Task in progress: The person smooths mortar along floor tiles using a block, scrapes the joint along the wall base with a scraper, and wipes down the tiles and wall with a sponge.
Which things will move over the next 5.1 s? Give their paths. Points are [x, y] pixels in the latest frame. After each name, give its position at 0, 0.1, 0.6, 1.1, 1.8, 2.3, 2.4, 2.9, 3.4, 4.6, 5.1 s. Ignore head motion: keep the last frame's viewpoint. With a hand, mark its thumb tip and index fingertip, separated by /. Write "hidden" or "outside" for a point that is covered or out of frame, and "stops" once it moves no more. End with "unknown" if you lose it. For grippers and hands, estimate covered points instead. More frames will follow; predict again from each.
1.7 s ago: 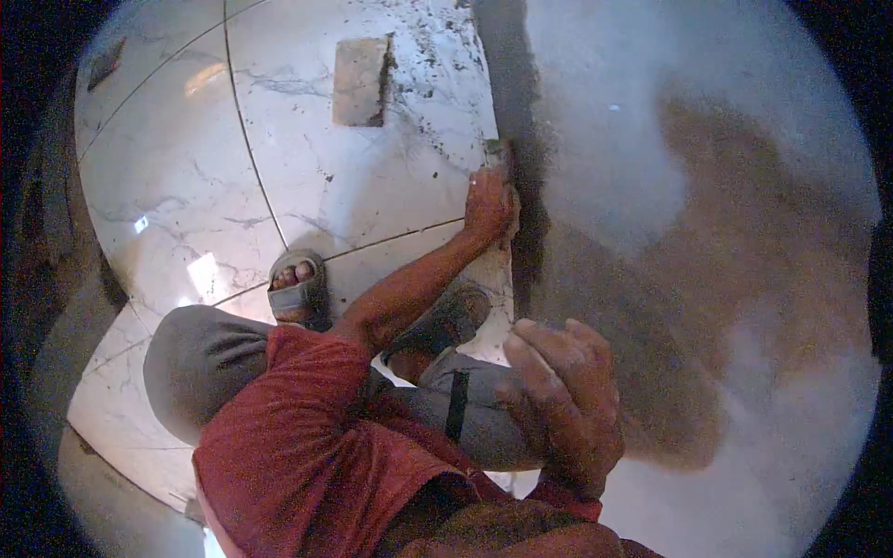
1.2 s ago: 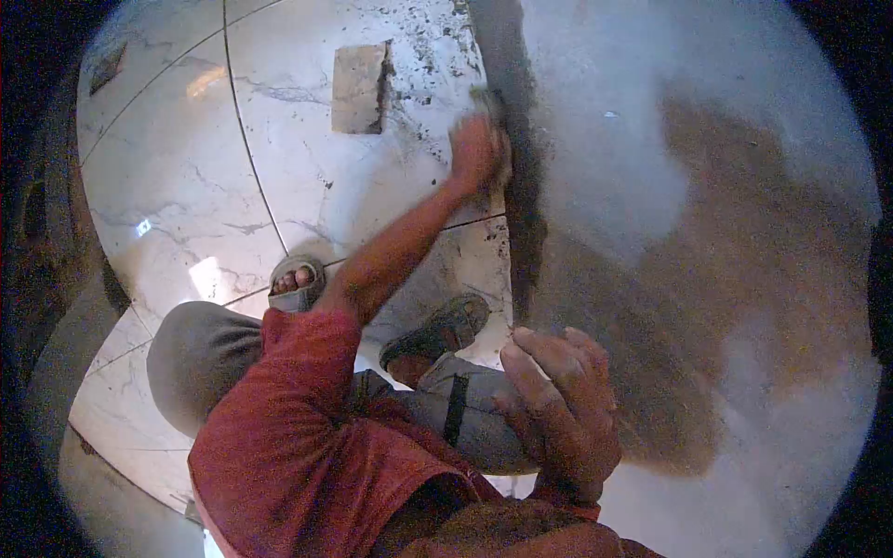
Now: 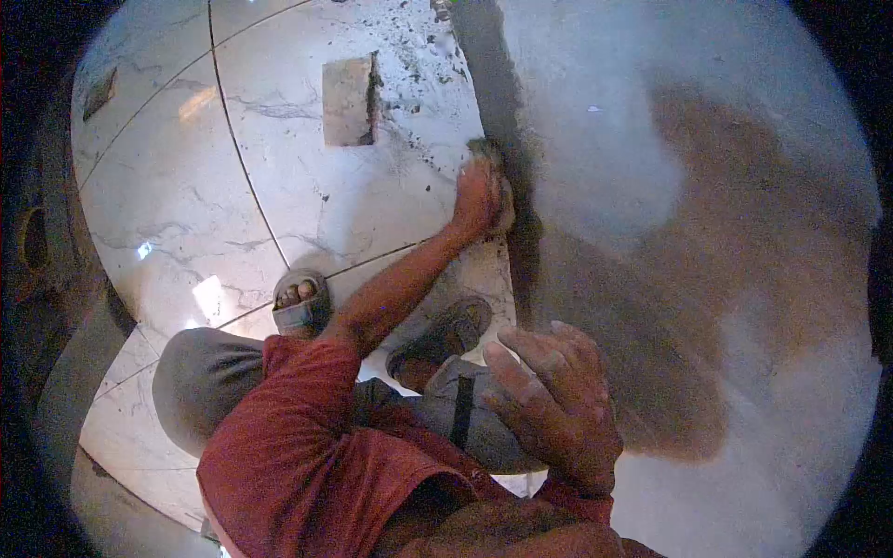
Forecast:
mortar-covered sponge block: [497, 184] [497, 177] [506, 235] [467, 68] [479, 53] [486, 89] [478, 57] [491, 122] [513, 184] [500, 132] [490, 233]
left hand: [494, 164]/[483, 147] [492, 161]/[483, 147] [506, 218]/[496, 199] [464, 59]/[454, 58] [470, 39]/[462, 37] [477, 59]/[467, 57] [473, 36]/[461, 34] [479, 86]/[471, 85] [511, 164]/[502, 150] [497, 124]/[495, 117] [502, 201]/[503, 189]
right hand: [499, 391]/[497, 353] [496, 390]/[489, 353] [486, 397]/[482, 358] [490, 397]/[490, 359] [496, 397]/[498, 357] [496, 387]/[495, 347] [498, 392]/[499, 351] [497, 381]/[497, 342] [488, 383]/[484, 343] [481, 394]/[477, 356] [474, 371]/[471, 331]

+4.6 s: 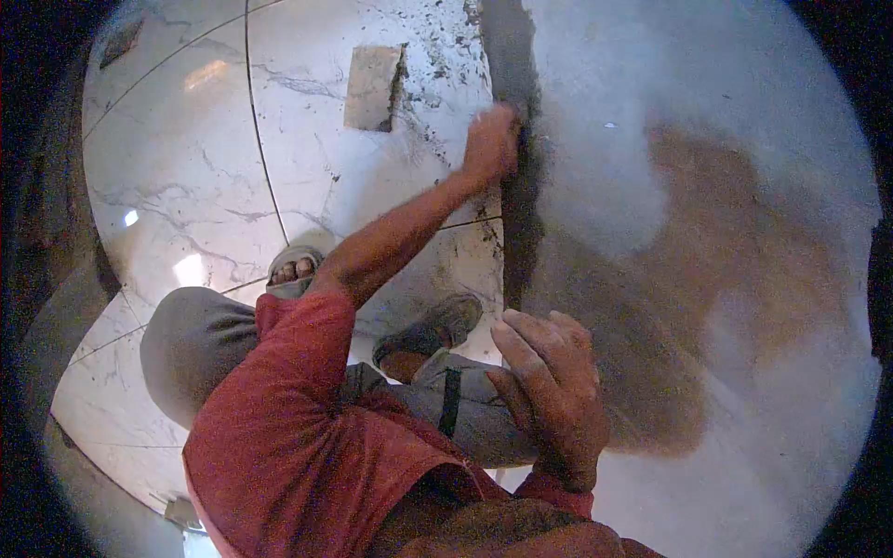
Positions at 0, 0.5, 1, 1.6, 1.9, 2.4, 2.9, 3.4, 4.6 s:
mortar-covered sponge block: [513, 137] [490, 231] [508, 110] outside [486, 40] outside [526, 99] [526, 127] [503, 3]
left hand: [511, 129]/[510, 123] [506, 202]/[507, 191] [481, 84]/[511, 75] outside [163, 79]/[154, 77] [137, 165]/[123, 170] stops
right hand: [494, 371]/[500, 330] [490, 348]/[496, 306] [532, 219]/[555, 167] outside [492, 61]/[482, 23] outside [515, 70]/[522, 44] [525, 88]/[525, 72] outside

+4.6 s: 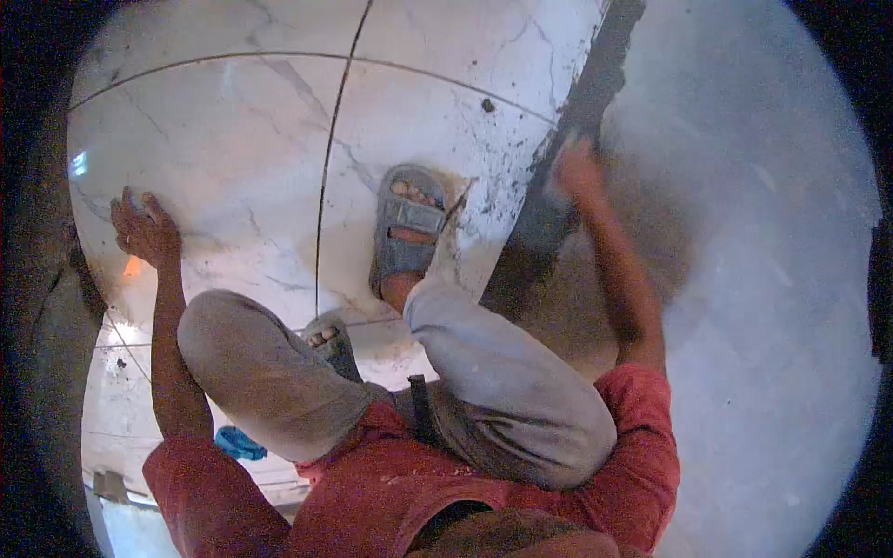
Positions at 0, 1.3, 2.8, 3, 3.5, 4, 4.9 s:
mortar-covered sponge block: [567, 173] [565, 149] [565, 159] [583, 114] [598, 84] [611, 65] [618, 64]
right hand: [570, 152]/[578, 151] [553, 147]/[562, 137] [563, 147]/[571, 141] [575, 118]/[583, 110] [582, 91]/[593, 81] [585, 76]/[595, 73] [593, 68]/[604, 63]

